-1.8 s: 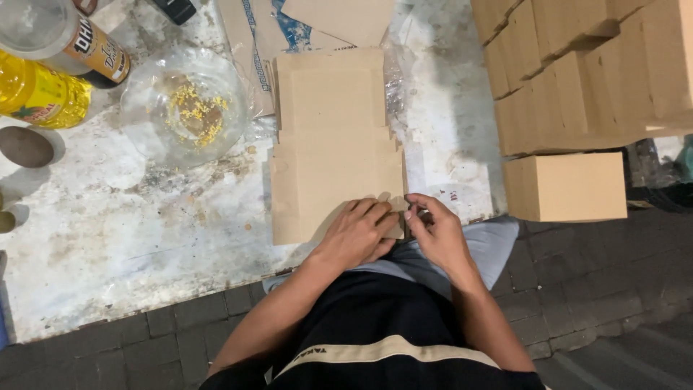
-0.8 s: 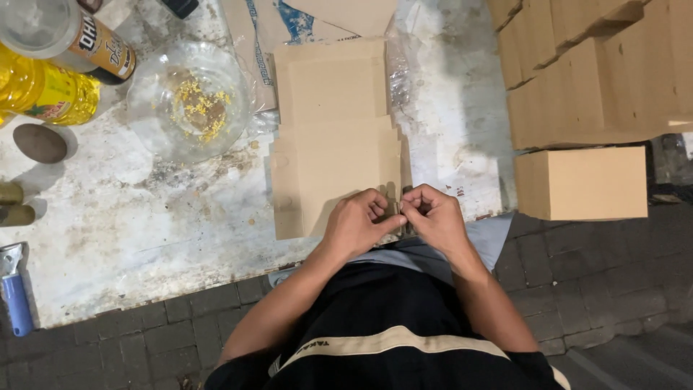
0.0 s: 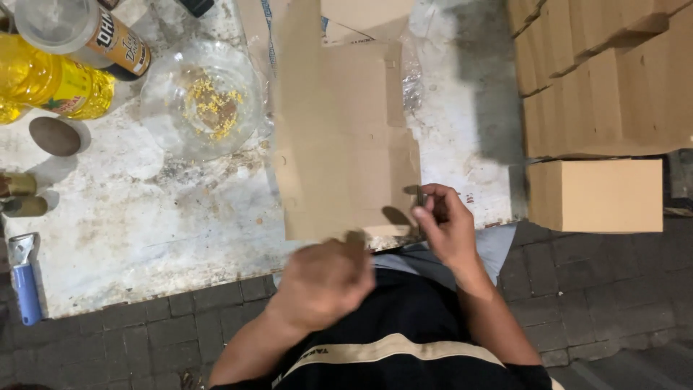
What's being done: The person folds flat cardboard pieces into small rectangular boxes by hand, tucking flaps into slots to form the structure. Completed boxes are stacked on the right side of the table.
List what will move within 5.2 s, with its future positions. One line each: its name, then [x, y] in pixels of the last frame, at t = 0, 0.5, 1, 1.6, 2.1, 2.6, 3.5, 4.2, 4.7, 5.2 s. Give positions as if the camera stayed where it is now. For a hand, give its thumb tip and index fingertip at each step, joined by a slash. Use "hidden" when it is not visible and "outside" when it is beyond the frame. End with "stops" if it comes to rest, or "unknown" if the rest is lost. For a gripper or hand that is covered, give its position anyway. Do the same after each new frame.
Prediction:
brown cardboard folding box: [325, 125] [340, 125] [342, 116] [333, 111] [340, 112] [355, 118] [348, 118] [343, 113] [344, 109] [382, 142]
left hand: [374, 255]/[363, 247] [406, 238]/[391, 208] [381, 214]/[384, 211] [362, 196]/[364, 195] [371, 197]/[368, 183] [364, 198]/[377, 176] [332, 181]/[331, 207] [362, 201]/[346, 186] [370, 196]/[366, 193] [327, 197]/[318, 202]
right hand: [416, 208]/[424, 191] [396, 188]/[398, 168] [397, 179]/[397, 177] [382, 194]/[389, 185] [379, 196]/[389, 182] [385, 186]/[397, 187] [374, 207]/[370, 204] [375, 200]/[374, 188] [373, 200]/[364, 189] [419, 188]/[466, 153]

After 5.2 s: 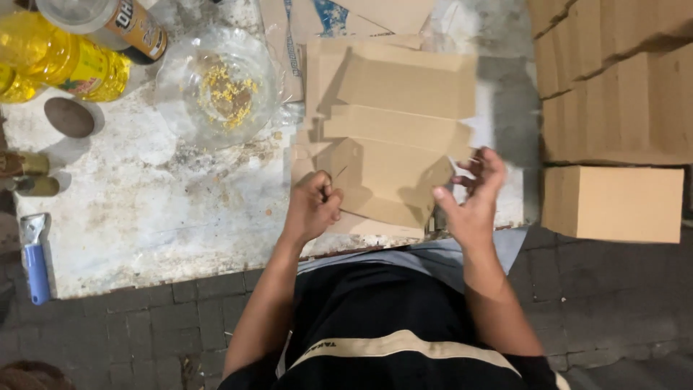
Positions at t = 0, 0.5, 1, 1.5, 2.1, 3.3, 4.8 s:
brown cardboard folding box: [398, 139] [348, 153] [348, 165] [345, 174] [346, 171] [427, 193] [434, 190]
left hand: [340, 191]/[331, 196] [398, 163]/[383, 143] [383, 189]/[384, 186] [389, 203]/[392, 207] [383, 197]/[385, 193] [405, 220]/[373, 195] [388, 196]/[390, 201]
right hand: [434, 186]/[484, 153] [391, 199]/[399, 170] [405, 185]/[405, 202] [400, 189]/[402, 203] [399, 193]/[400, 200] [388, 224]/[395, 228] [432, 193]/[442, 172]

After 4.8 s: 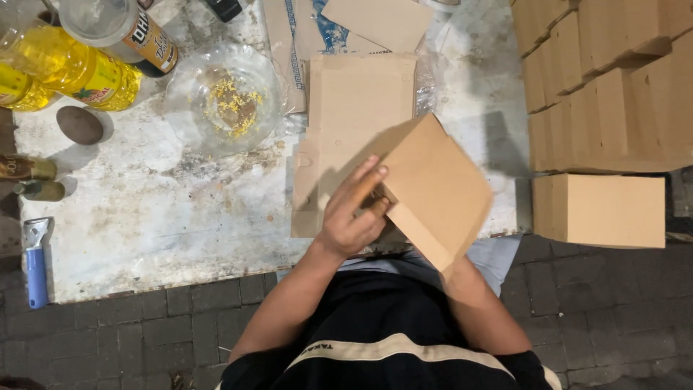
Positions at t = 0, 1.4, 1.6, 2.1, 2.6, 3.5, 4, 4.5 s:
brown cardboard folding box: [431, 193] [378, 177] [370, 172] [365, 173] [363, 172] [365, 177] [402, 158] [420, 155]
left hand: [388, 195]/[390, 200] [366, 159]/[324, 122] [434, 217]/[416, 194] [399, 199]/[394, 197] [399, 201]/[396, 202] [330, 142]/[308, 105] [374, 187]/[378, 188] [391, 200]/[384, 194]
right hand: [429, 198]/[438, 177] [426, 188]/[458, 168] [407, 201]/[426, 192] [418, 199]/[420, 197] [408, 204]/[412, 200] [406, 199]/[411, 189] [410, 211]/[410, 179] [413, 197]/[409, 195]

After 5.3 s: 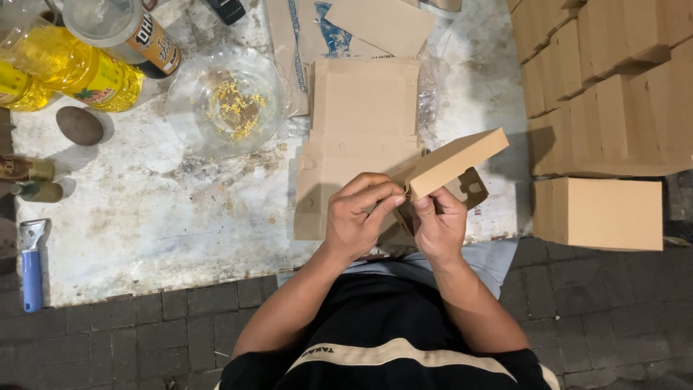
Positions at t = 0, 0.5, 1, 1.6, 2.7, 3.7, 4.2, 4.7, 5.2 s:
brown cardboard folding box: [446, 175] [441, 174] [395, 171] [407, 181] [445, 175] [636, 213] stops
left hand: [401, 191]/[404, 188] [405, 196]/[406, 192] [339, 167]/[324, 167] [378, 210]/[376, 188] [438, 225]/[434, 217] [451, 227]/[447, 215] [402, 242]/[402, 227] [402, 240]/[399, 234] [369, 221]/[371, 240]
right hand: [422, 193]/[415, 187] [413, 193]/[405, 186] [462, 195]/[477, 178] [398, 240]/[429, 166] [436, 225]/[448, 203] [460, 239]/[462, 236] [429, 198]/[431, 185] [431, 196]/[429, 185] [435, 206]/[427, 197]

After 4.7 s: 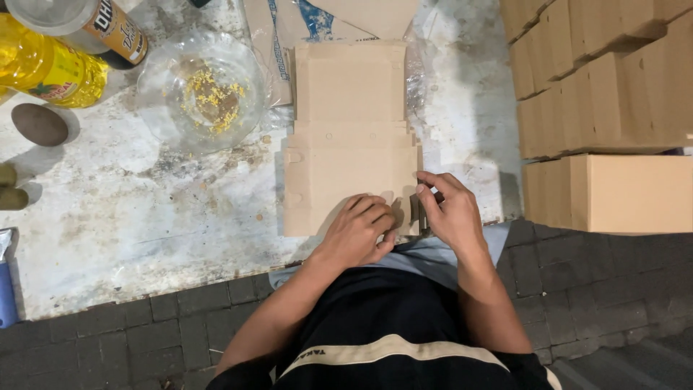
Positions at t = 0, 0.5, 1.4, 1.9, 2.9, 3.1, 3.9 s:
brown cardboard folding box with round holes: [351, 139] [355, 138] [361, 141] [360, 137] [361, 139] [356, 138] [361, 116]
left hand: [394, 232]/[391, 225] [360, 215]/[363, 235] [381, 211]/[381, 217] [393, 213]/[390, 197] [334, 208]/[290, 193] [323, 195]/[315, 213] [366, 201]/[346, 180]
right hand: [422, 185]/[420, 174] [426, 196]/[418, 186] [402, 210]/[407, 187] [396, 211]/[402, 182] [423, 174]/[431, 188] [429, 166]/[435, 161] [383, 199]/[384, 189]

